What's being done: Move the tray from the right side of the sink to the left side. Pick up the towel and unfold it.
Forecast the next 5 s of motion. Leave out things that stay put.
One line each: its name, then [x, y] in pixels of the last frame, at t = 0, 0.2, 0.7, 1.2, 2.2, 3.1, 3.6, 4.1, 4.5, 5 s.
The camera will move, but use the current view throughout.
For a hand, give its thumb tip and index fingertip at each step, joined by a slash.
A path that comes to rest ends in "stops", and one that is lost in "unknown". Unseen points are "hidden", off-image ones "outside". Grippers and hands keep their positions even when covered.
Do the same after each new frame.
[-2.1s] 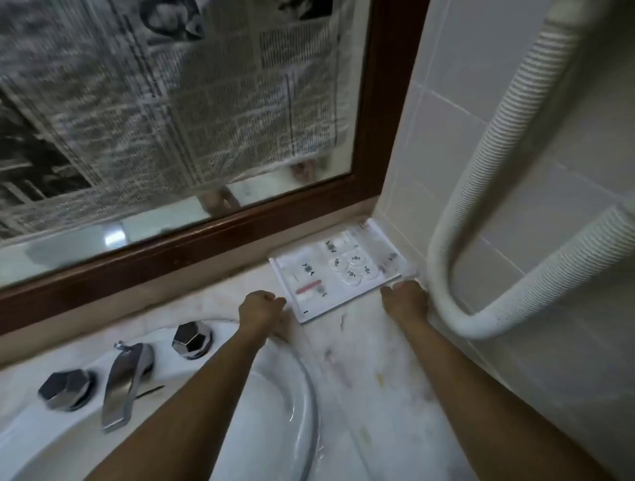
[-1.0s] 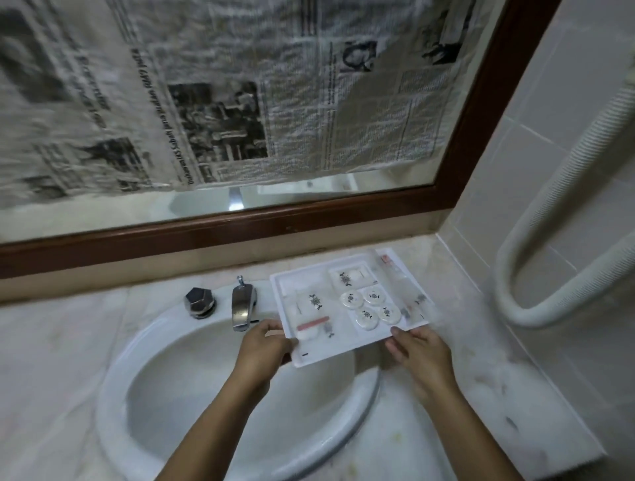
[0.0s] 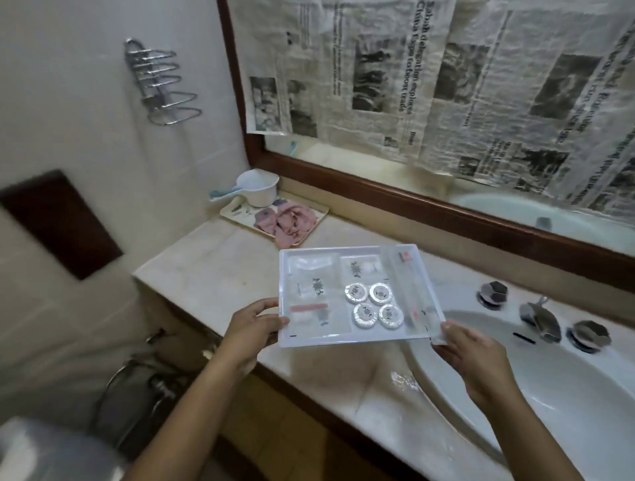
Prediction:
white plastic tray of toiletries: [355, 295] [313, 288] [229, 279] [199, 265] [194, 251] stops
pink striped towel: [288, 222] [288, 222] [288, 222] [288, 222] [286, 216] [324, 191] [373, 240] [457, 261] [478, 277] [471, 273]
left hand: [284, 323]/[286, 307] [244, 328]/[245, 311] [175, 319]/[172, 307] [163, 297]/[157, 292] [167, 263]/[167, 254] [297, 198]/[303, 196] [379, 188]/[395, 188] [454, 166]/[483, 192] [422, 240]/[420, 231] [417, 242]/[440, 236]
right hand: [443, 328]/[439, 328] [392, 311]/[390, 308] [289, 271]/[283, 270] [246, 247]/[245, 251] [273, 239]/[273, 238] [318, 142]/[312, 146] [475, 202]/[468, 212] [513, 266]/[475, 263] [582, 263]/[594, 256] [570, 294]/[580, 249]

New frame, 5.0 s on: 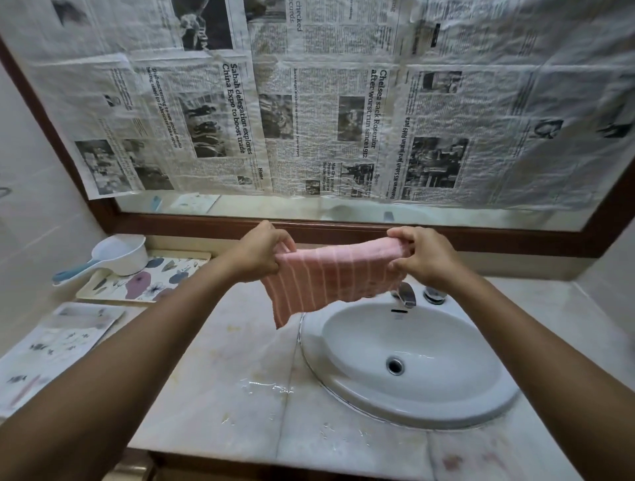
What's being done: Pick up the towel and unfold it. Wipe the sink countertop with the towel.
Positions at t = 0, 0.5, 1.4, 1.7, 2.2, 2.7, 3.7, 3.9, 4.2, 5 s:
pink striped towel: [332, 275] [342, 288] [331, 315] [275, 334] [243, 371] [253, 327] [266, 308] [244, 301] [281, 298] [236, 273]
left hand: [276, 264]/[293, 253] [269, 253]/[272, 253] [297, 315]/[309, 294] [249, 313]/[254, 315] [221, 398]/[225, 378] [167, 367]/[159, 351] [163, 371]/[158, 355] stops
right hand: [391, 269]/[388, 233] [408, 270]/[406, 277] [334, 280]/[324, 285] [308, 304]/[295, 302] [264, 390]/[259, 377] [237, 333]/[247, 315] [250, 311]/[258, 295] [225, 302]/[235, 288] [264, 301]/[270, 286] [216, 276]/[219, 266]

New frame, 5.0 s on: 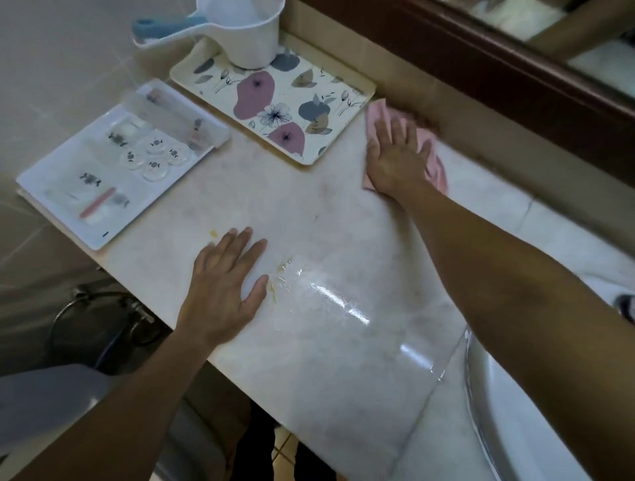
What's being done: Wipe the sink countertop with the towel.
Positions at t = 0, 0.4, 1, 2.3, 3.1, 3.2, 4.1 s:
pink striped towel: [404, 149] [464, 242] [445, 265] [318, 255] [331, 305] [309, 354] outside
left hand: [261, 275]/[258, 239] [261, 276]/[260, 240] [263, 276]/[259, 241] [133, 280]/[145, 261] [147, 299]/[146, 268] [148, 299]/[146, 268] [352, 414]/[355, 365]
right hand: [375, 140]/[383, 119] [433, 238]/[432, 209] [412, 261]/[422, 227] [282, 255]/[289, 216] [289, 290]/[317, 254] [266, 354]/[282, 307] [407, 479]/[439, 432]

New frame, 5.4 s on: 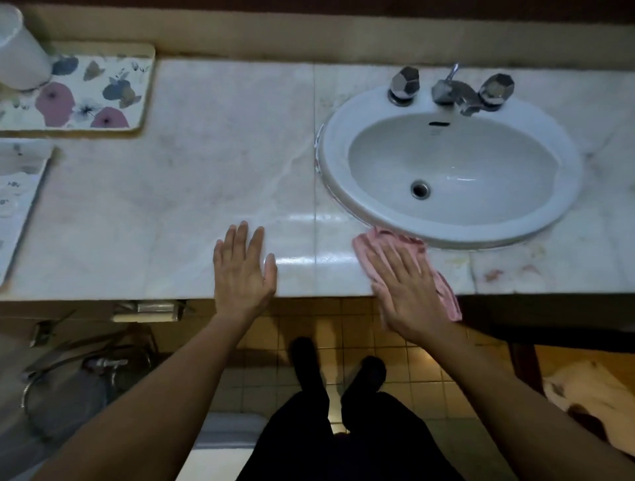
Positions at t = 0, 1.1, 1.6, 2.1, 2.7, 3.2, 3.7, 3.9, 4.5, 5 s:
pink striped towel: [405, 276] [566, 288] [609, 260] [617, 276] outside outside outside outside outside outside
left hand: [268, 257]/[255, 230] [494, 267]/[480, 232] [483, 269]/[481, 231] [487, 268]/[481, 232] [602, 256]/[590, 230] [600, 256]/[590, 227] [597, 254]/[592, 227] [597, 253]/[594, 226] [595, 253]/[591, 226] [614, 236]/[605, 213]
right hand: [379, 281]/[378, 245] [548, 301]/[550, 266] [569, 252]/[584, 222] [580, 271]/[597, 239] outside outside [619, 182]/[608, 159] outside outside outside

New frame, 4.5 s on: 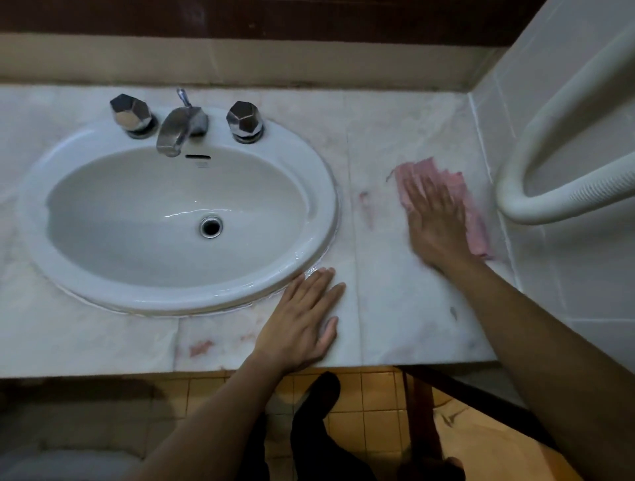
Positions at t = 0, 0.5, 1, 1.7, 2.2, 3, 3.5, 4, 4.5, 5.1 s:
pink striped towel: [440, 209] [446, 209] [413, 130] [439, 159] [461, 315] [360, 138] [391, 160] [448, 290] [248, 338] [20, 314]
left hand: [334, 317]/[338, 283] [355, 297]/[359, 266] [374, 256]/[370, 224] [373, 256]/[369, 225] [372, 259]/[366, 233] [298, 332]/[302, 292] [297, 332]/[304, 293] [297, 333]/[300, 294] [110, 369]/[116, 334] outside
right hand: [415, 210]/[412, 178] [417, 205]/[420, 176] [382, 116]/[391, 96] [411, 154]/[417, 129] [428, 312]/[431, 274] [327, 135]/[326, 115] [365, 160]/[361, 133] [417, 283]/[423, 250] [209, 359]/[221, 319] outside

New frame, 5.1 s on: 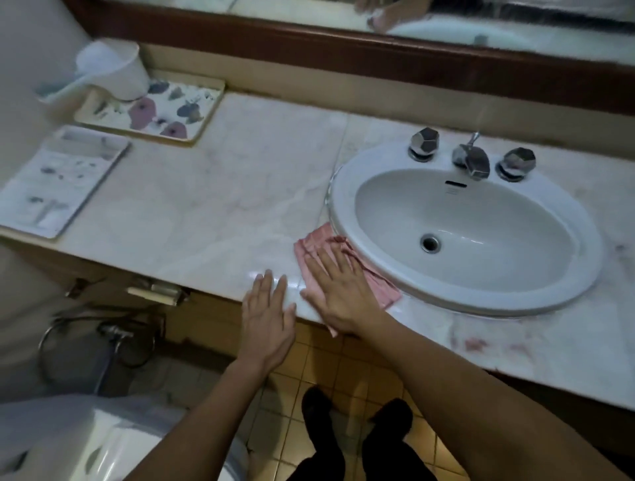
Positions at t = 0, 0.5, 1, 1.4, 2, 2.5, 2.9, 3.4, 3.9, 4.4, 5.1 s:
pink striped towel: [342, 275] [355, 317] [460, 301] [538, 336] outside outside outside outside outside outside outside
left hand: [290, 303]/[282, 275] [264, 287]/[271, 261] [389, 255]/[428, 293] [529, 307]/[533, 303] [590, 284]/[632, 271] outside [599, 339]/[605, 322] [590, 364]/[591, 324] [591, 364]/[590, 323] [589, 365]/[591, 324] [522, 364]/[521, 333]
right hand: [306, 287]/[309, 253] [328, 317]/[312, 309] [505, 276]/[465, 271] [595, 348]/[579, 326] outside outside [623, 360]/[624, 323] outside outside outside outside

